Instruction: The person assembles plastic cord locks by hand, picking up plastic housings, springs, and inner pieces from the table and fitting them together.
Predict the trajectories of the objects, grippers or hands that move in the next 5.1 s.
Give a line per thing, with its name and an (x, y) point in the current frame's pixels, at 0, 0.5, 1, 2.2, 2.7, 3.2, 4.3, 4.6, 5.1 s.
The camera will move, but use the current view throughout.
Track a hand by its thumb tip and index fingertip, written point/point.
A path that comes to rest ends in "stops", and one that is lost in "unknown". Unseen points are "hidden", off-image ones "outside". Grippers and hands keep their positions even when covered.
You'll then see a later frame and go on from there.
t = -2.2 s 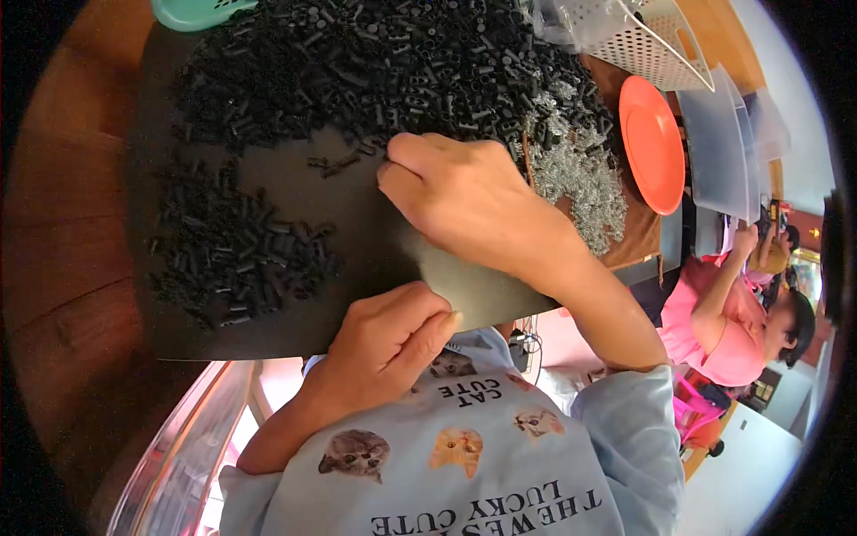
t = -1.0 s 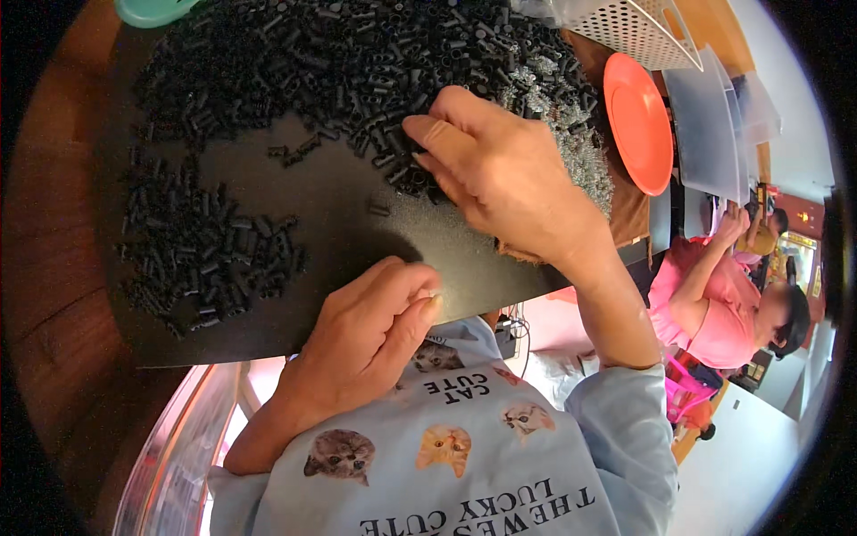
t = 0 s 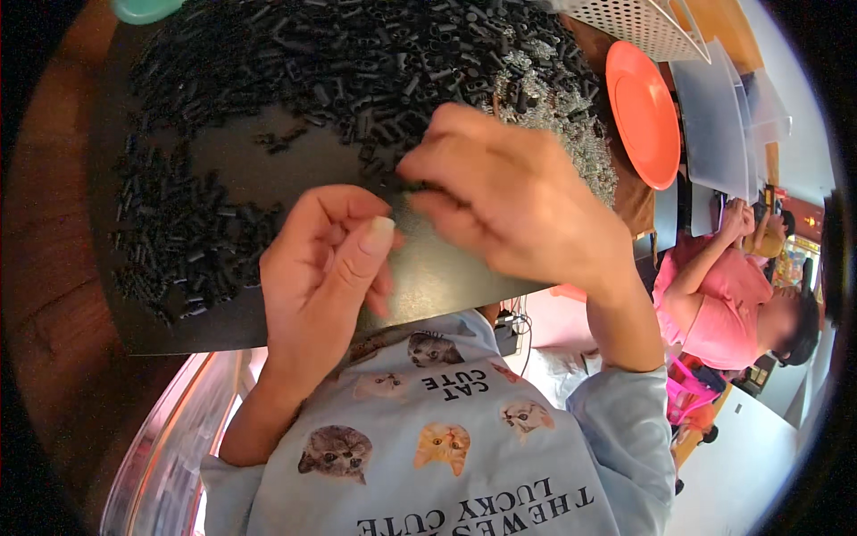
black cord lock housing: (412, 185) (390, 232) (371, 302) (391, 295) (386, 294) (381, 269) (399, 339) (309, 298) (341, 292)
black cord lock plunger: (363, 236) (363, 236) (363, 236) (363, 236) (363, 236) (363, 236) (363, 236) (363, 236) (390, 248)
small metal spring: hidden hidden hidden (550, 199) (544, 196) (536, 193) (410, 335) hidden hidden
left hand: (375, 217)/(382, 213) (351, 203)/(397, 234) (343, 279)/(371, 289) (368, 259)/(395, 296) (363, 248)/(391, 293) (355, 233)/(389, 276) (370, 320)/(395, 333) (278, 279)/(317, 296) (310, 271)/(345, 287)
right hand: (436, 196)/(424, 170) (442, 251)/(440, 221) (449, 284)/(441, 262) (569, 219)/(568, 201) (561, 211)/(573, 207) (548, 199)/(556, 192) (424, 341)/(426, 314) (406, 251)/(389, 230) (382, 241)/(381, 229)

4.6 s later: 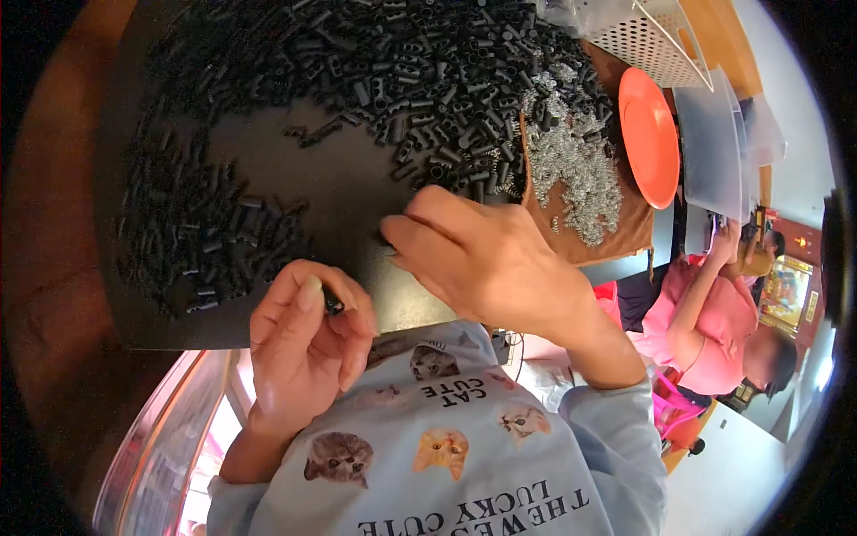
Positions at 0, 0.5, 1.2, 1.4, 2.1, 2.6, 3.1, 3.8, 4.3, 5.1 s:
black cord lock housing: (331, 301) (364, 300) (448, 262) (460, 267) (468, 278) (481, 304) (480, 292) (487, 301) (491, 308) (503, 366)
black cord lock plunger: (382, 239) (412, 253) (462, 276) (465, 271) (466, 286) (482, 306) (473, 302) (474, 311) (478, 324) hidden
left hand: (299, 279)/(339, 299) (333, 273)/(369, 291) (397, 246)/(429, 260) (408, 249)/(437, 260) (421, 263)/(450, 274) (451, 290)/(461, 297) (444, 283)/(459, 291) (448, 297)/(463, 295) (448, 307)/(453, 294) (472, 345)/(442, 366)
right hand: (427, 258)/(413, 236) (403, 247)/(404, 234) (473, 293)/(483, 278) (477, 284)/(492, 274) (470, 300)/(490, 290) (483, 317)/(496, 306) (481, 319)/(490, 305) (478, 327)/(498, 318) (476, 334)/(481, 298) (482, 364)/(517, 352)

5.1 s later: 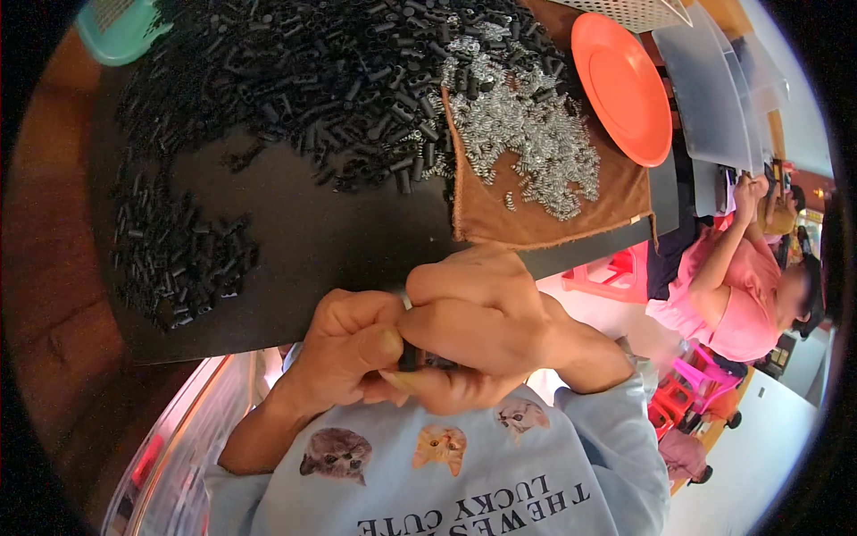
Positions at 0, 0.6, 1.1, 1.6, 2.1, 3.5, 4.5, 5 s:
black cord lock housing: (408, 356) (492, 212) (594, 107) (601, 97) (606, 89) stops
left hand: (402, 335)/(393, 358) (355, 312)/(383, 317) (365, 314)/(371, 326) (385, 302)/(385, 304) (385, 309)/(386, 312) (383, 309)/(381, 310) (289, 259)/(324, 262) (284, 265)/(308, 264)
right hand: (403, 354)/(438, 342) (463, 262)/(486, 214) (575, 125)/(598, 106) (599, 85)/(607, 77) (295, 143)/(256, 134) (355, 184)/(352, 170) (348, 255)/(340, 232) (294, 147)/(281, 135)

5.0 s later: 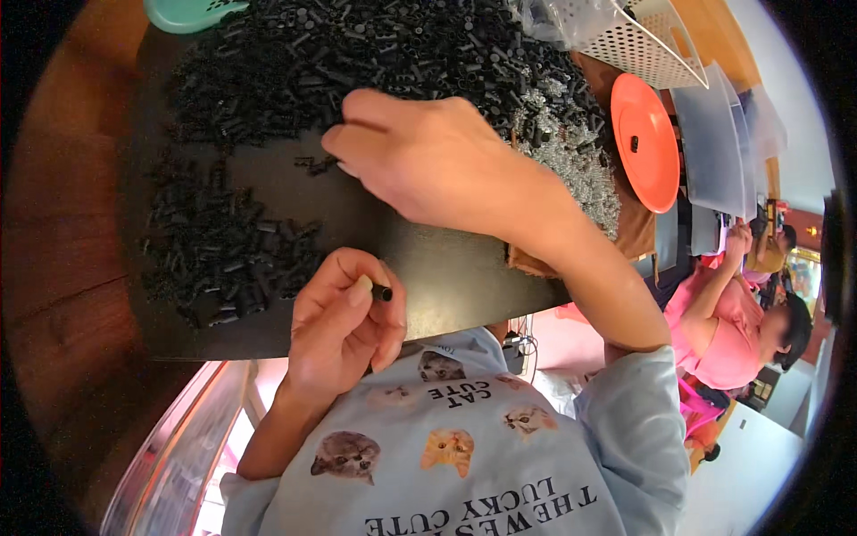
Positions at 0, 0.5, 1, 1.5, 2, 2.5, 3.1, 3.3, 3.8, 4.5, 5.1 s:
black cord lock housing: (382, 292) (385, 307) (390, 307) (379, 299) (374, 294) (383, 291) (379, 281) (400, 284) (415, 283) (403, 308) (398, 293)
small metal spring: hidden hidden (434, 217) (434, 217) (434, 217) (431, 239) (426, 272) (424, 285) hidden hidden hidden
black cord lock plunger: (317, 168) (317, 168) (317, 168) (317, 168) (317, 168) (317, 168) (317, 168) (317, 168) (317, 168) (370, 221) (432, 283)
left hand: (356, 277)/(380, 278) (362, 274)/(390, 303) (367, 278)/(394, 299) (356, 272)/(383, 297) (348, 265)/(378, 292) (358, 263)/(382, 287) (346, 262)/(380, 273) (364, 264)/(398, 272) (380, 265)/(410, 276) (376, 287)/(404, 304) (369, 273)/(396, 286)
right hand: (372, 161)/(363, 147) (464, 233)/(449, 204) (514, 207)/(505, 184) (450, 249)/(455, 236) (478, 229)/(456, 205) (390, 222)/(402, 211) (451, 278)/(449, 262) (449, 295)/(454, 286) (434, 291)/(417, 270) (351, 182)/(353, 169) (466, 289)/(451, 280)

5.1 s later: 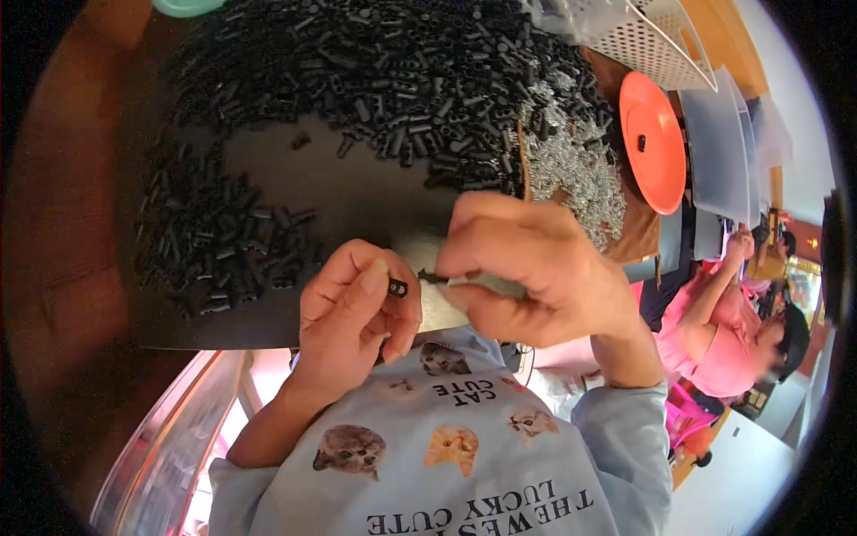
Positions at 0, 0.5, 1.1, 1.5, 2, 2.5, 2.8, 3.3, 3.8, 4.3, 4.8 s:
black cord lock housing: (396, 287) (429, 281) (440, 278) (435, 266) (440, 274) (441, 275) (442, 273) (448, 283) (447, 282) (447, 286) (443, 289)
black cord lock plunger: (433, 277) (455, 284) (453, 284) (455, 269) (454, 278) (457, 281) (460, 283) (463, 287) (460, 286) (465, 289) (468, 295)
left hand: (367, 264)/(395, 279) (390, 258)/(419, 272) (400, 255)/(428, 268) (393, 250)/(422, 256) (396, 250)/(428, 266) (400, 249)/(431, 268) (407, 253)/(434, 269) (409, 256)/(437, 276) (416, 270)/(440, 279) (407, 277)/(437, 277) (398, 278)/(430, 272)
right hand: (468, 285)/(453, 274) (473, 299)/(475, 284) (484, 284)/(473, 274) (473, 281)/(464, 263) (486, 293)/(465, 284) (476, 303)/(471, 290) (480, 291)/(460, 281) (488, 304)/(479, 296) (489, 305)/(476, 303) (485, 303)/(481, 299) (495, 306)/(487, 303)

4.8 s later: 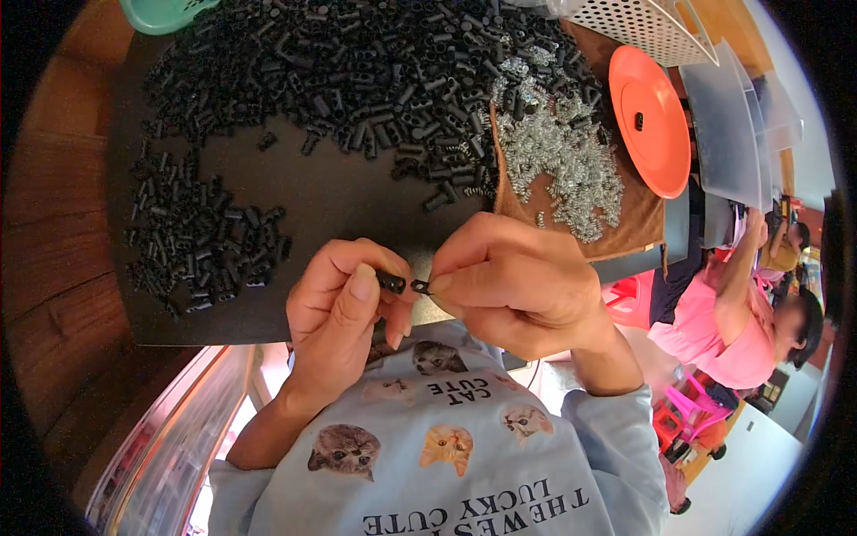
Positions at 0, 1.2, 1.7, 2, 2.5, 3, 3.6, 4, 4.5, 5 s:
black cord lock housing: (391, 281) (404, 287) (403, 320) (411, 319) (392, 214) (526, 161) (626, 129) stops
left hand: (353, 271)/(391, 264) (370, 261)/(400, 272) (357, 287)/(404, 302) (365, 289)/(405, 283) (413, 303)/(421, 311) (387, 307)/(386, 328) (396, 311)/(400, 324) (390, 309)/(390, 327) (397, 301)/(395, 320) (376, 263)/(398, 266)
right hand: (461, 298)/(445, 295) (429, 317)/(416, 290) (395, 337)/(413, 286) (399, 329)/(444, 306) (385, 231)/(390, 177) (640, 123)/(649, 120) (311, 145)/(293, 132) (316, 174)/(322, 160) (469, 192)/(461, 177) (461, 233)/(454, 211)

